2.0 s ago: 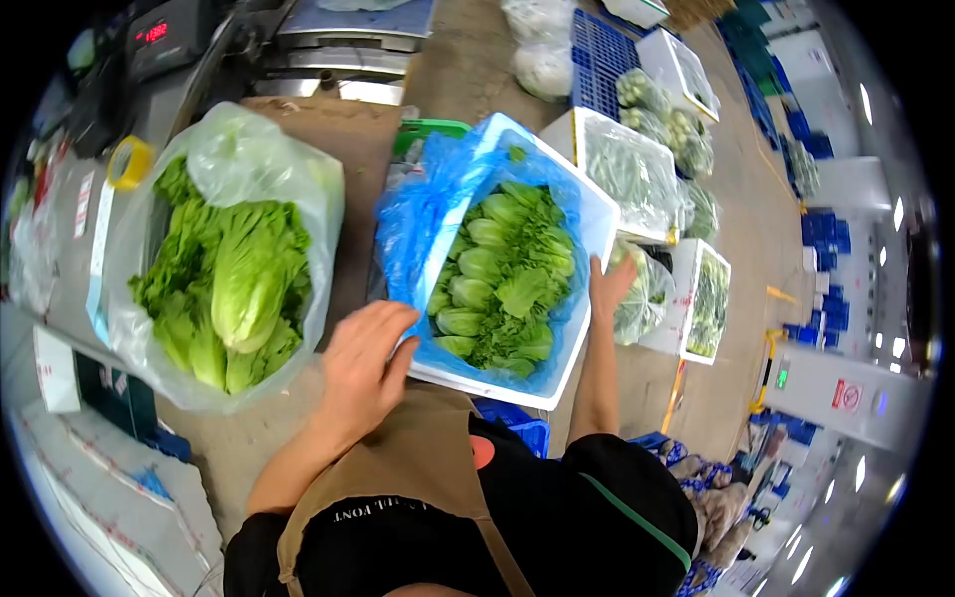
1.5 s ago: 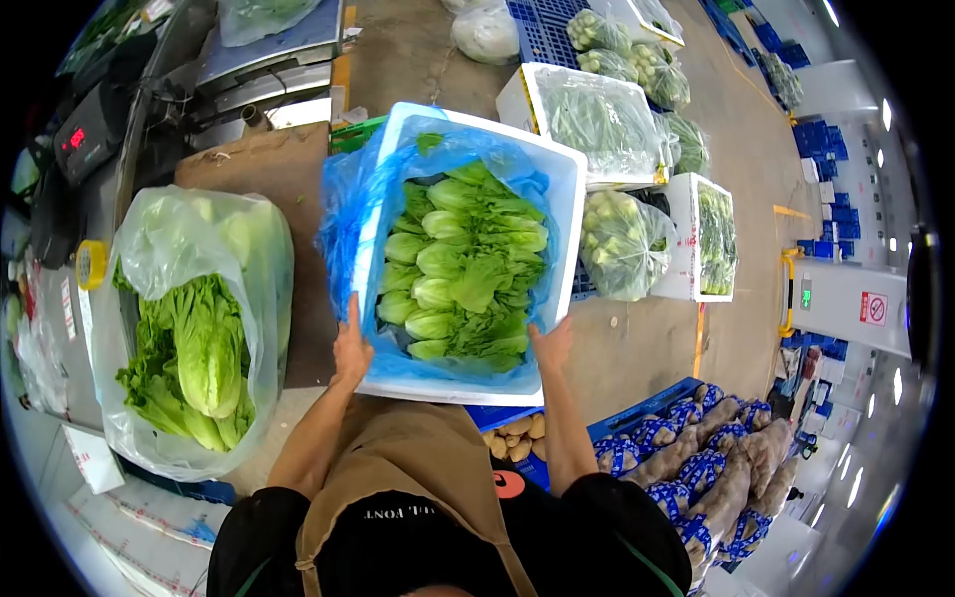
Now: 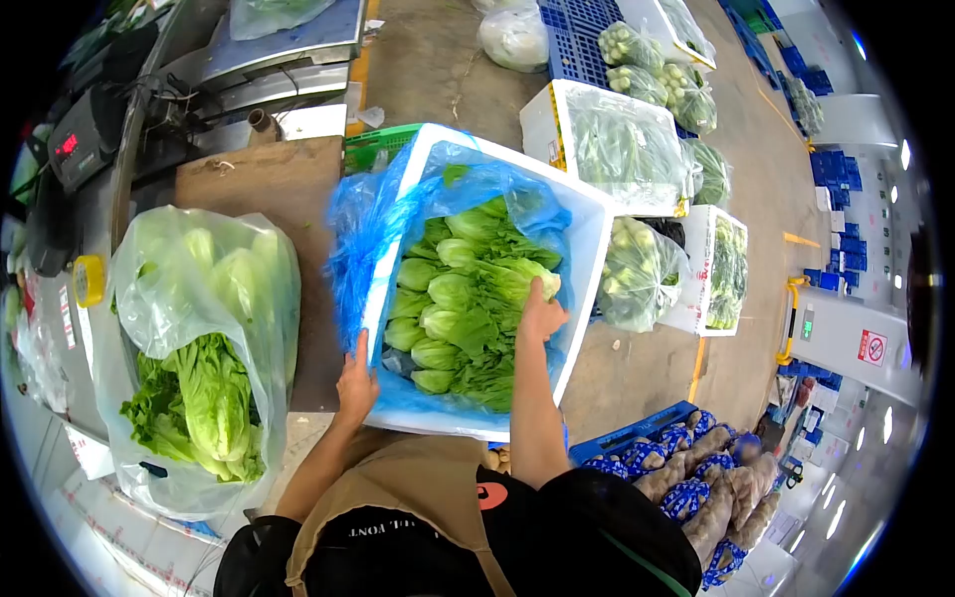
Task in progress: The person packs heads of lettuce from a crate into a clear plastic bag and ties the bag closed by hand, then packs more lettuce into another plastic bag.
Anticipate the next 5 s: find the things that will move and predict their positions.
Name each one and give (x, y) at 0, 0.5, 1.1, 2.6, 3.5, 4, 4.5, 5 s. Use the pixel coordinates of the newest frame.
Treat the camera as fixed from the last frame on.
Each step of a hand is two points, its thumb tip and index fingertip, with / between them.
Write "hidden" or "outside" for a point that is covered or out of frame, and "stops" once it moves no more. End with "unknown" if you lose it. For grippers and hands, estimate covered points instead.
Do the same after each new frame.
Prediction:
pale green lettuce head: (516, 284) (449, 276) (435, 297) (104, 356) (149, 304) stops
left hand: (372, 372)/(360, 332) (372, 383)/(360, 340) (374, 365)/(367, 334) (258, 457)/(212, 427) (196, 429)/(155, 430) (219, 399)/(168, 397) (212, 393)/(171, 392) (153, 446)/(126, 449)
right hand: (534, 279)/(551, 302) (445, 289)/(472, 256) (438, 301)/(444, 262) (106, 491)/(61, 483) (162, 372)/(148, 365) (220, 255)/(222, 226) (522, 321)/(529, 271) (525, 320)/(528, 285)

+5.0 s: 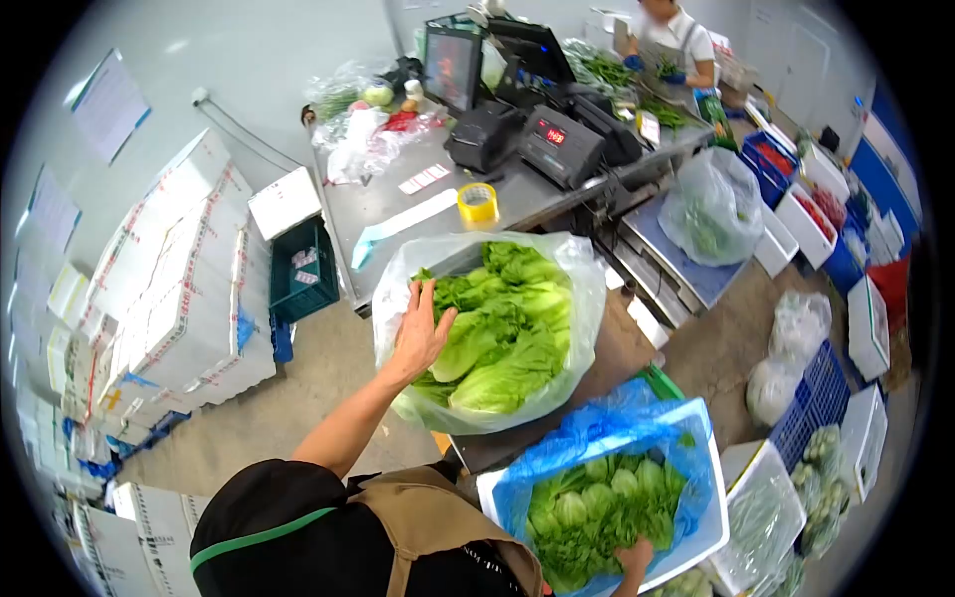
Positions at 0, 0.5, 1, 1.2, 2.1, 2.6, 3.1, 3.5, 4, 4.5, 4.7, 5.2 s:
clear plastic bag of lettuce: (489, 328) (499, 329) (472, 322) (478, 328) (500, 336) (489, 328) (488, 329) (483, 328) (496, 333) (495, 334) (479, 332) (469, 336)
leafy green lettuce head: (624, 534) (706, 466) (514, 292) (497, 293) (486, 286) (486, 286) (486, 286) (486, 286) (486, 286) (486, 286) hidden hidden
large green lettuce head: hidden hidden hidden hidden (639, 530) (641, 512) (646, 525) (648, 529) (663, 428) (466, 193) (475, 245) (449, 250)
left hand: (453, 314)/(433, 283) (428, 245)/(428, 230) (456, 251)/(453, 248) (499, 272)/(488, 258) (511, 280)/(502, 265) (436, 272)/(443, 259) (437, 310)/(429, 290) (361, 309)/(353, 300) (438, 242)/(438, 226) (424, 225)/(425, 226) (422, 223)/(423, 225) (422, 235)/(426, 237)
right hand: (615, 554)/(639, 539) (698, 496)/(719, 470) (495, 278)/(491, 284) (505, 282)/(488, 283) (647, 524)/(672, 512) (650, 526)/(660, 519) (645, 545)/(657, 533) (647, 546)/(661, 537) (683, 462)/(693, 438) (471, 216)/(500, 216) (476, 262)/(512, 260) (461, 260)/(480, 252)

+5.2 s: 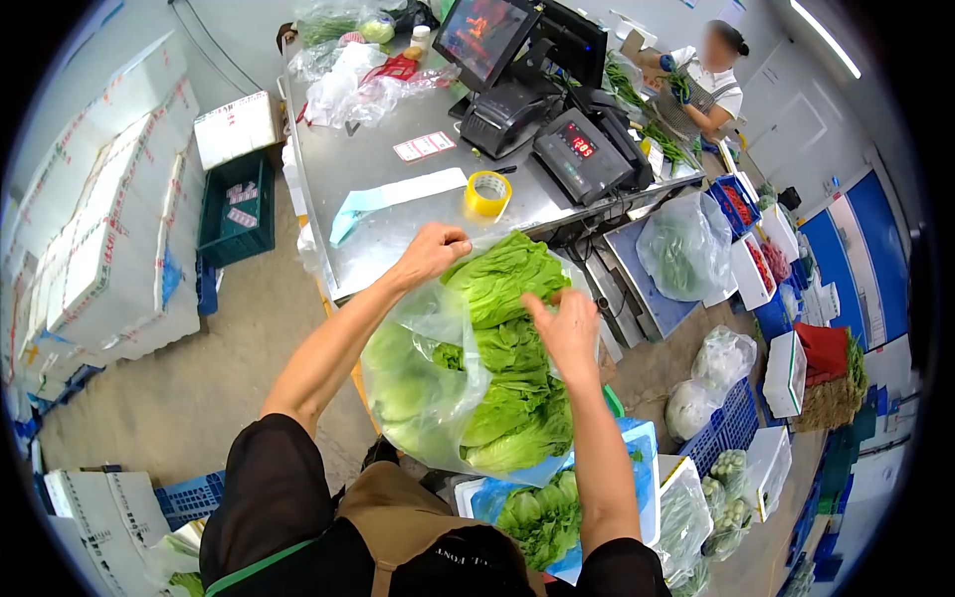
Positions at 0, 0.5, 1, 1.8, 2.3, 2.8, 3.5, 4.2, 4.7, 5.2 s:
clear plastic bag of lettuce: (477, 355) (477, 356) (479, 360) (507, 354) (495, 362) stops
large green lettuce head: (504, 278) (502, 301) (503, 284) stops
left hand: (468, 247)/(465, 246) (467, 240)/(466, 236) (475, 256)/(475, 252) (517, 365)/(519, 309) (513, 400)/(537, 357) (380, 391)/(366, 349) (539, 486)/(558, 468) (560, 517)/(577, 507) (552, 523)/(565, 515) (548, 532)/(552, 526)
right hand: (521, 297)/(539, 289) (462, 313)/(471, 297) (522, 249)/(522, 253) (654, 277)/(650, 272) (666, 371)/(681, 350) (592, 526)/(603, 521) (540, 552)/(570, 527) (581, 538)/(585, 535) (533, 561)/(567, 543) (534, 559)/(559, 542)

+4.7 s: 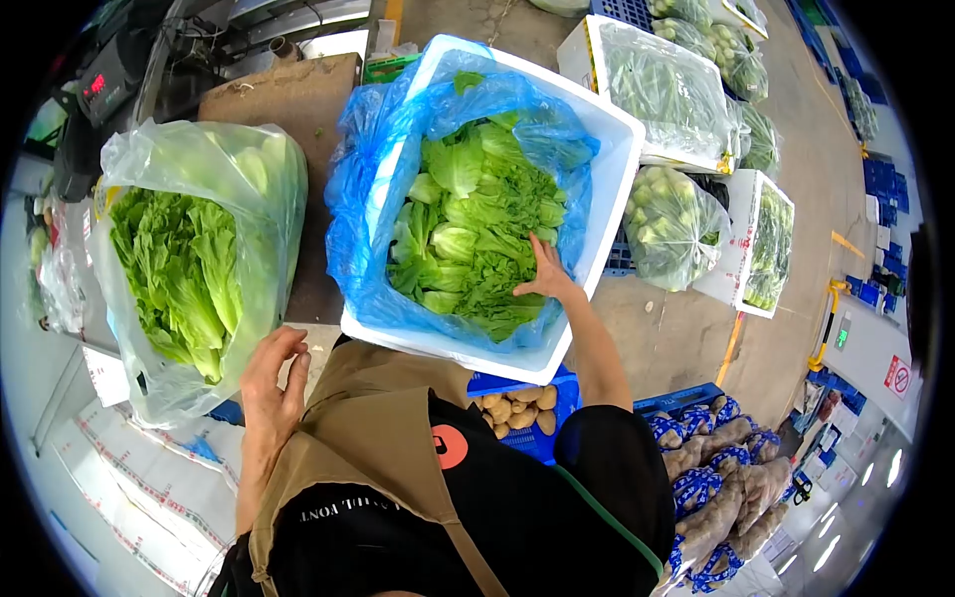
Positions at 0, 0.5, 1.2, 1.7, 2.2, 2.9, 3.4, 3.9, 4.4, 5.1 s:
bunch of lettuce heads: (500, 296) (500, 296) (501, 288) (504, 288) (503, 280) (497, 272) (507, 267) (498, 231) (525, 223) (69, 496)
left hand: (302, 357)/(300, 335) (382, 322)/(385, 305) (479, 319)/(461, 296) (472, 320)/(465, 304) (476, 314)/(473, 312) (485, 325)/(469, 328) (464, 298)/(457, 297) (434, 234)/(421, 233) (466, 258)/(435, 181) (129, 414)/(118, 349)
right hand: (517, 292)/(537, 233) (518, 287)/(532, 237) (514, 286)/(529, 241) (521, 282)/(531, 242) (529, 286)/(535, 247) (525, 276)/(532, 228) (542, 275)/(547, 239) (541, 248)/(550, 230) (585, 237)/(615, 218) unknown

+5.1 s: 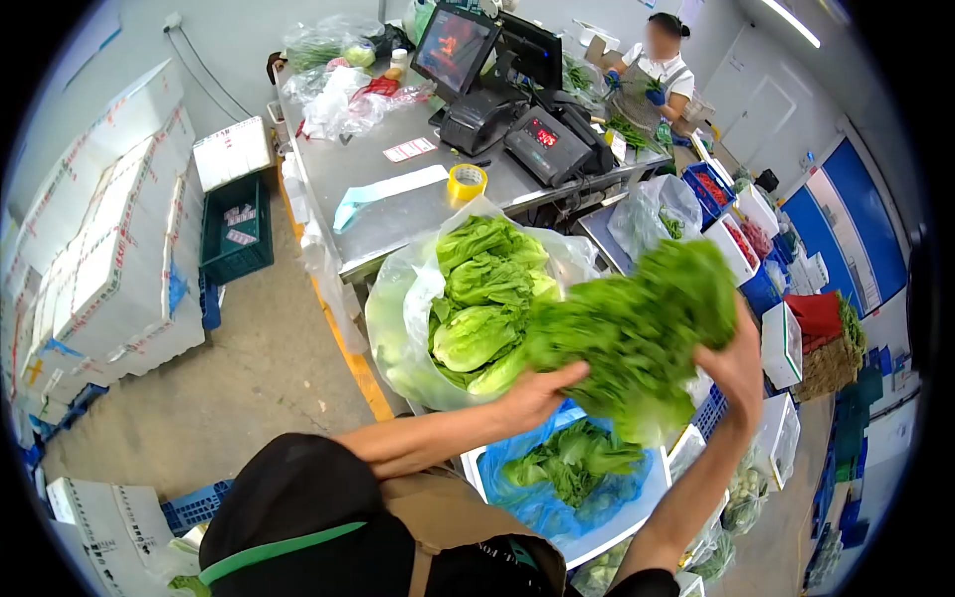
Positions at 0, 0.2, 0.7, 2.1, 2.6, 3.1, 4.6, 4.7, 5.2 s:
bunch of lettuce heads: (634, 340) (509, 292) (495, 275) (516, 290) (514, 283) stops
green romaine lettuce head: hidden hidden hidden hidden hidden (678, 251) (554, 237) (589, 237) (616, 484)
left hand: (584, 368)/(591, 344) (477, 330)/(497, 324) (490, 315)/(502, 325) (507, 329)/(509, 341) (540, 389)/(546, 400) (535, 271)/(538, 265) (532, 367)/(562, 323) (536, 362)/(562, 316) (555, 323)/(555, 295)
right hand: (691, 346)/(710, 287) (538, 257)/(519, 222) (499, 245)/(483, 223) (546, 272)/(549, 242) (566, 297)/(564, 291) (656, 293)/(662, 278) (565, 276)/(581, 235) (605, 286)/(628, 252) (612, 498)/(612, 496)

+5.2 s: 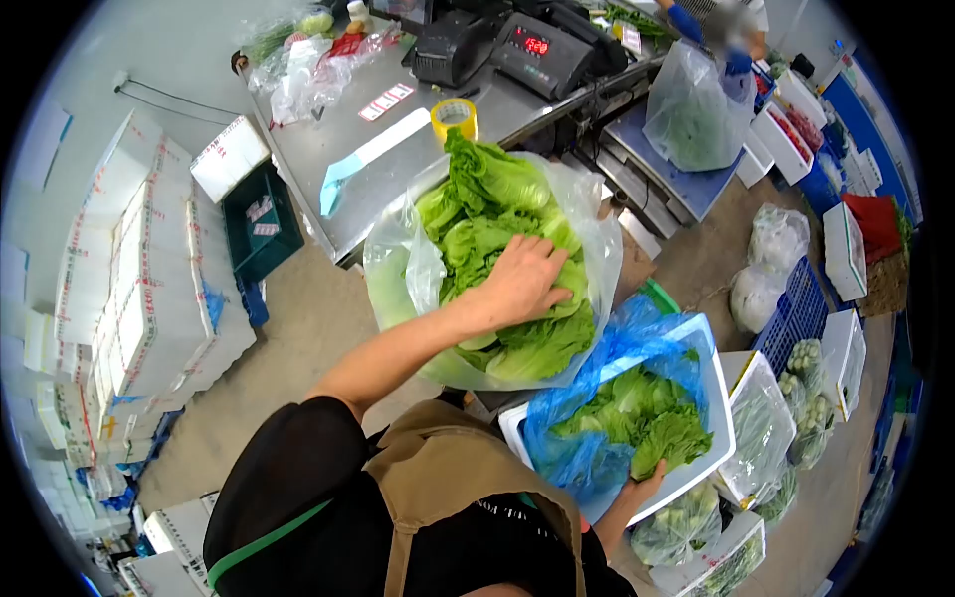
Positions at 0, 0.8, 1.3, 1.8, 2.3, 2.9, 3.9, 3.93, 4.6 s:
clear plastic bag of lettuce: (492, 272) (492, 272) (476, 279) (474, 285) (479, 267) (499, 266) (514, 274) stops
green romaine lettuce head: (670, 442) (606, 476) (606, 476) (606, 476) (606, 476) (606, 476) (606, 476) (606, 476) hidden
left hand: (563, 293)/(560, 256) (515, 225)/(506, 188) (505, 226)/(507, 203) (430, 307)/(400, 267) (341, 280)/(339, 245) (379, 213)/(377, 191) (409, 240)/(406, 218) (426, 248)/(424, 222) (608, 253)/(601, 201)
right hand: (663, 462)/(664, 456) (579, 246)/(615, 225) (597, 176)/(588, 179) (532, 216)/(547, 233) (572, 141)/(573, 159) (630, 159)/(627, 166) (474, 398)/(479, 376) (479, 403)/(484, 380) (618, 294)/(669, 265)

